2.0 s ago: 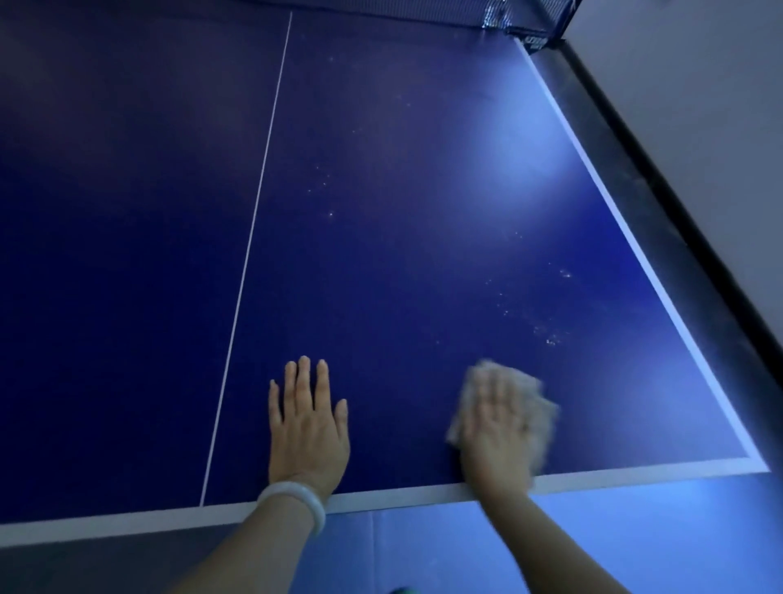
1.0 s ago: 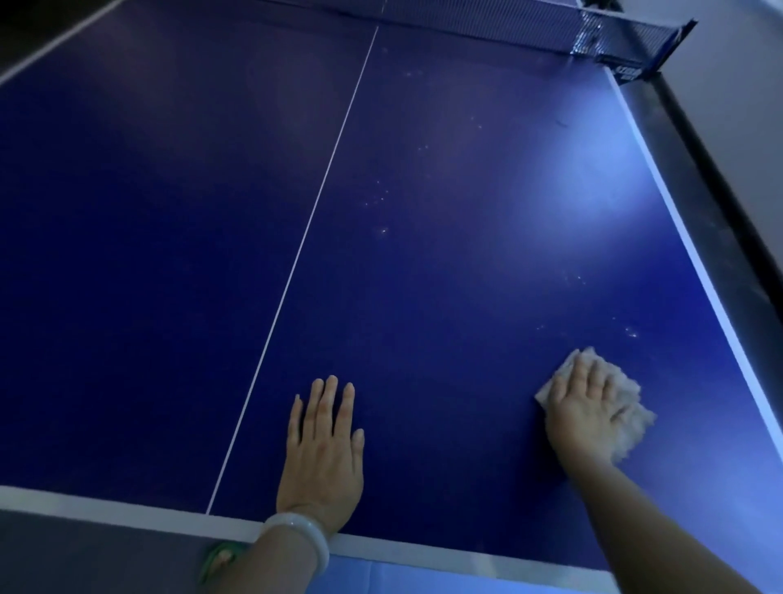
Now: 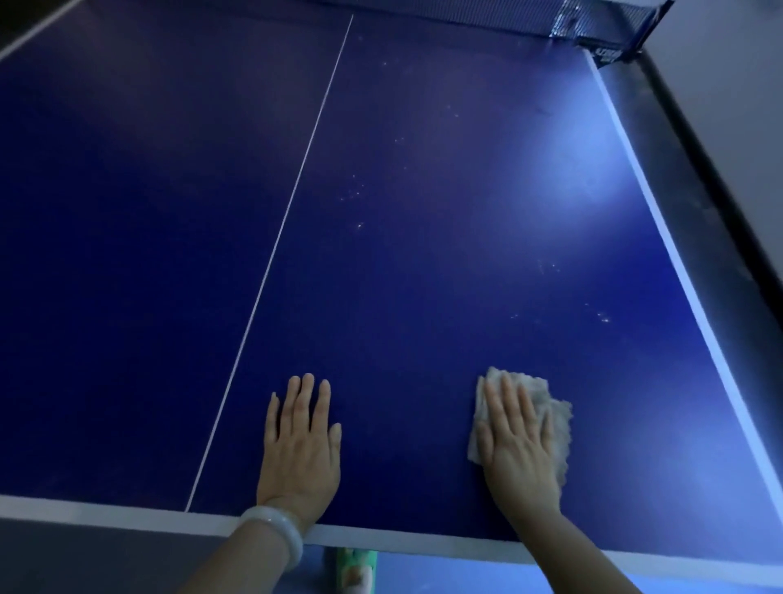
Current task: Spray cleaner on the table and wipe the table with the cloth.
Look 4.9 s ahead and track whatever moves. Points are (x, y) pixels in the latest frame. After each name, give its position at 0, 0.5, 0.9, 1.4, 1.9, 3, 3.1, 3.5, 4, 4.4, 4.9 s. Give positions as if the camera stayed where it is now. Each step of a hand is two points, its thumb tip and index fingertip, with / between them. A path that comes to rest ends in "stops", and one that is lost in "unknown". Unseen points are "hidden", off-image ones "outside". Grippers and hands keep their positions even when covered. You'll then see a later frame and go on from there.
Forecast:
gray cleaning cloth: (520, 426) (621, 473) (648, 479) (662, 450) (634, 399) (678, 301) (676, 340) (673, 260) (598, 275) (602, 332) (559, 251)
left hand: (332, 426)/(317, 393) (528, 413)/(485, 367) (523, 412)/(477, 380) (523, 411)/(478, 380) (532, 404)/(480, 379) (586, 388)/(534, 398) (582, 389)/(533, 399) (583, 386)/(532, 396) (580, 393)/(532, 395) stops
right hand: (490, 421)/(499, 379) (589, 469)/(583, 431) (618, 502)/(599, 451) (636, 474)/(614, 427) (616, 424)/(596, 374) (669, 314)/(636, 288) (682, 365)/(636, 339) (664, 270)/(637, 244) (591, 298)/(572, 266) (601, 356)/(564, 335) (544, 270)/(531, 233)

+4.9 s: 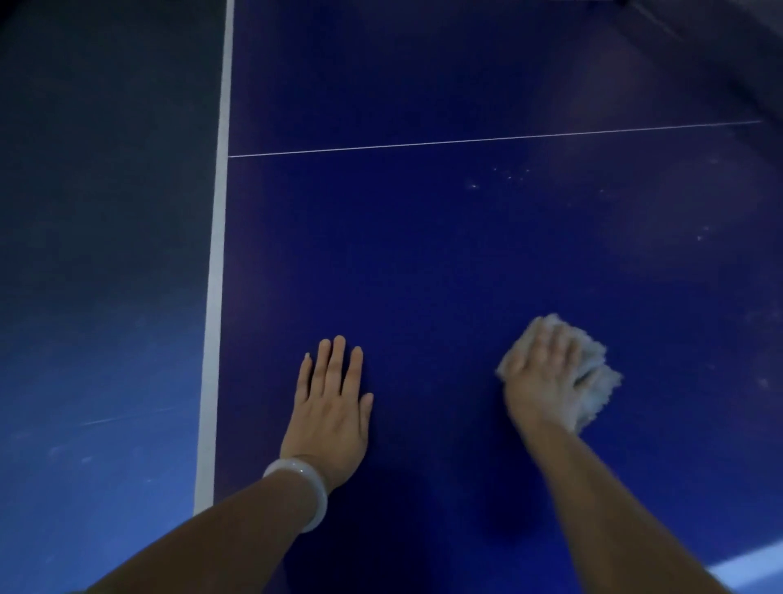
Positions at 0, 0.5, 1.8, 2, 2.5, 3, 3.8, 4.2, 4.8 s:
gray cleaning cloth: (559, 369) (626, 468) (713, 520) outside outside outside (656, 347) (659, 298) outside
left hand: (365, 389)/(352, 347) (367, 389)/(352, 349) (591, 396)/(565, 357) (590, 396)/(561, 361) (589, 394)/(560, 360) (589, 393)/(562, 360) (588, 396)/(564, 362) (587, 392)/(564, 358) (592, 391)/(568, 354)
right hand: (524, 359)/(558, 322) (594, 439)/(627, 408) (669, 514)/(671, 461) (742, 450)/(776, 415) outside (776, 436)/(781, 388) (629, 351)/(621, 311) (631, 302)/(648, 255) (739, 423)/(782, 373)

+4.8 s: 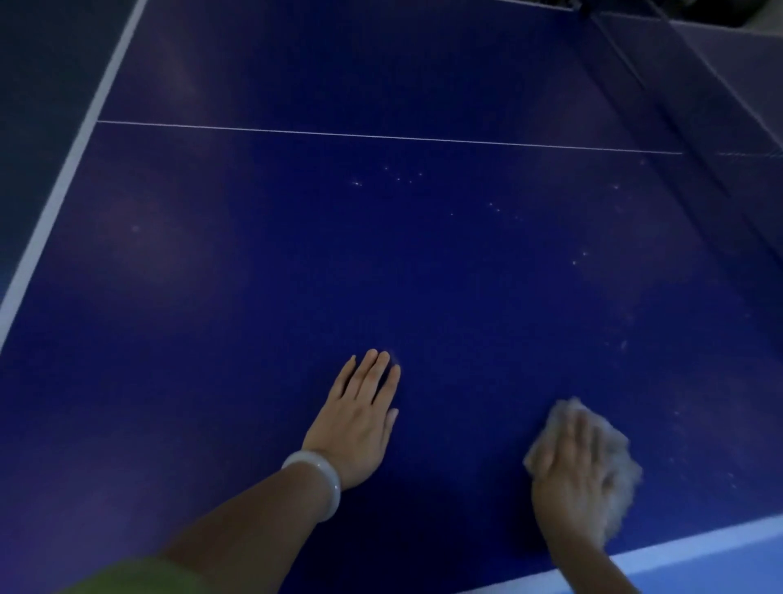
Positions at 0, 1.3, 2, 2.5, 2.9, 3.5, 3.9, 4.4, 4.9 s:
gray cleaning cloth: (584, 465) (690, 521) (782, 472) (773, 464) (646, 457) (648, 431) (720, 392) outside outside
left hand: (394, 406)/(390, 366) (569, 391)/(529, 347) (559, 389)/(526, 349) (568, 387)/(532, 346) (568, 385)/(532, 346) (561, 382)/(525, 348) (574, 381)/(540, 351) (717, 392)/(671, 359) (717, 395)/(667, 361)
right hand: (545, 451)/(584, 407) (652, 507)/(661, 467) (756, 453)/(774, 425) (749, 456)/(754, 418) (607, 457)/(612, 412) (612, 439)/(606, 395) (689, 387)/(692, 351) outside outside

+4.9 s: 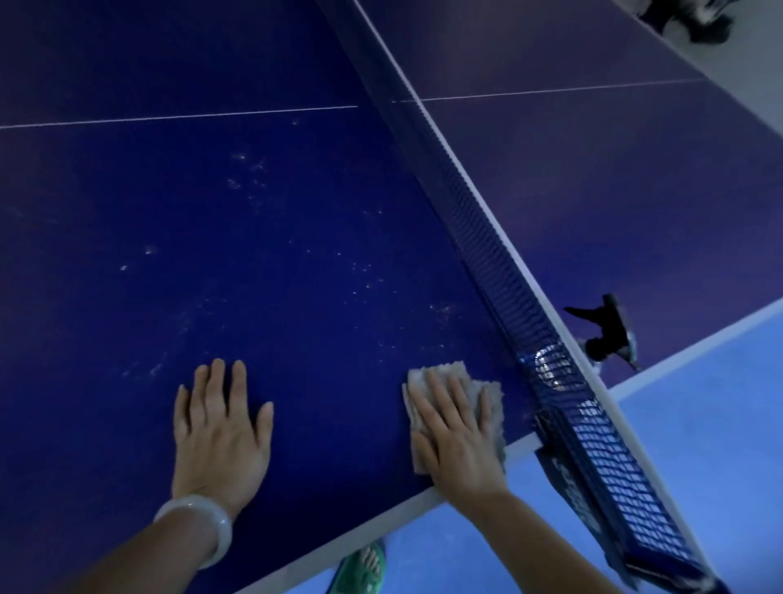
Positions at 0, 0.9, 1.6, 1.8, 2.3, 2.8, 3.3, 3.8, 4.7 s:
gray cleaning cloth: (454, 416) (455, 370) (416, 351) (457, 312) (391, 302) (389, 328) (384, 358) (434, 343) (356, 217)
left hand: (266, 406)/(232, 371) (270, 405)/(236, 374) (267, 407)/(233, 375) (268, 405)/(234, 374) (265, 400)/(233, 375) (267, 402)/(235, 372) (268, 403)/(239, 373) (270, 383)/(256, 362) (282, 256)/(242, 243)
right hand: (417, 427)/(417, 383) (418, 371)/(427, 330) (385, 366)/(380, 325) (431, 309)/(441, 274) (363, 316)/(363, 269) (361, 338)/(359, 297) (357, 366)/(361, 321) (407, 333)/(426, 298) (332, 222)/(334, 187)

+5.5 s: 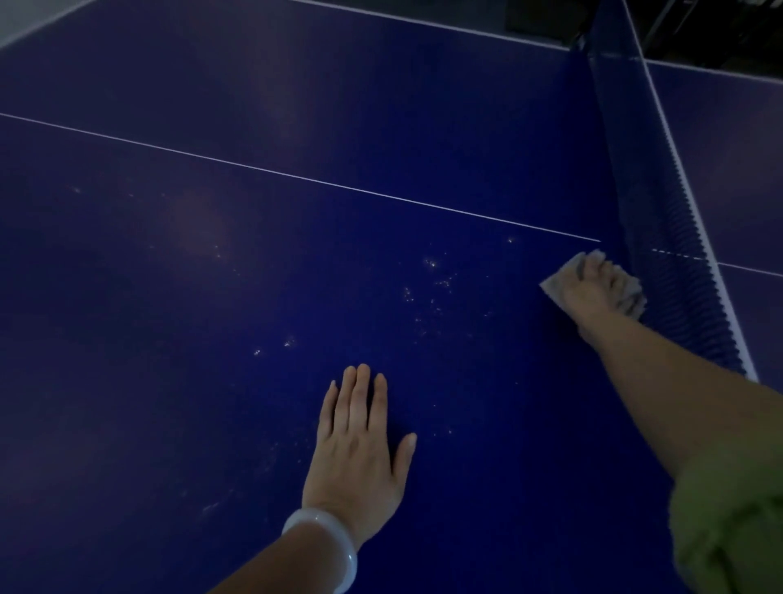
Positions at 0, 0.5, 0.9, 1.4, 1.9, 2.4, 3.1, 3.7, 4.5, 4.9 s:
gray cleaning cloth: (595, 288) (435, 307) (484, 357) (555, 479) (496, 503) (504, 498) (513, 510) outside outside outside
left hand: (409, 432)/(378, 383) (410, 430)/(377, 375) (407, 433)/(372, 376) (409, 434)/(373, 379) (410, 434)/(376, 381) (240, 500)/(232, 430) (150, 524)/(144, 456) (148, 530)/(145, 458) (154, 523)/(145, 452) (140, 526)/(143, 454)
right hand: (568, 261)/(602, 259) (395, 315)/(397, 274) (446, 350)/(471, 309) (513, 460)/(545, 417) (447, 498)/(472, 441) (459, 482)/(491, 433) (474, 489)/(511, 442) (308, 593)/(358, 526) (299, 591)/(344, 519) outside/(243, 557)

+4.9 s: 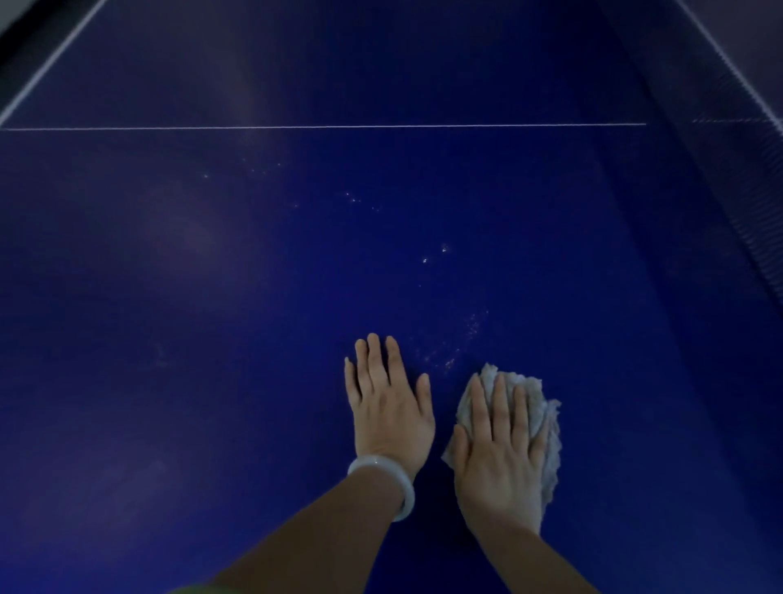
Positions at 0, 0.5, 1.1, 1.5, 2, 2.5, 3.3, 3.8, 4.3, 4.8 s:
gray cleaning cloth: (503, 432) (499, 433) (525, 350) (458, 364) (428, 310) (451, 287) (405, 187) (423, 146) (396, 182) (457, 259)
left hand: (419, 373)/(386, 338) (313, 328)/(299, 294) (312, 328)/(299, 298) (311, 331)/(298, 302) (310, 335)/(298, 306) (275, 247)/(234, 227) (272, 241)/(236, 220) (271, 239)/(238, 222) (270, 241)/(235, 223) (272, 247)/(236, 227)
right hand: (468, 429)/(487, 384) (468, 423)/(488, 380) (489, 334)/(528, 299) (431, 372)/(436, 325) (400, 307)/(420, 271) (422, 279)/(454, 246) (379, 179)/(397, 155) (392, 140)/(410, 122) (368, 185)/(377, 155) (430, 248)/(456, 219)

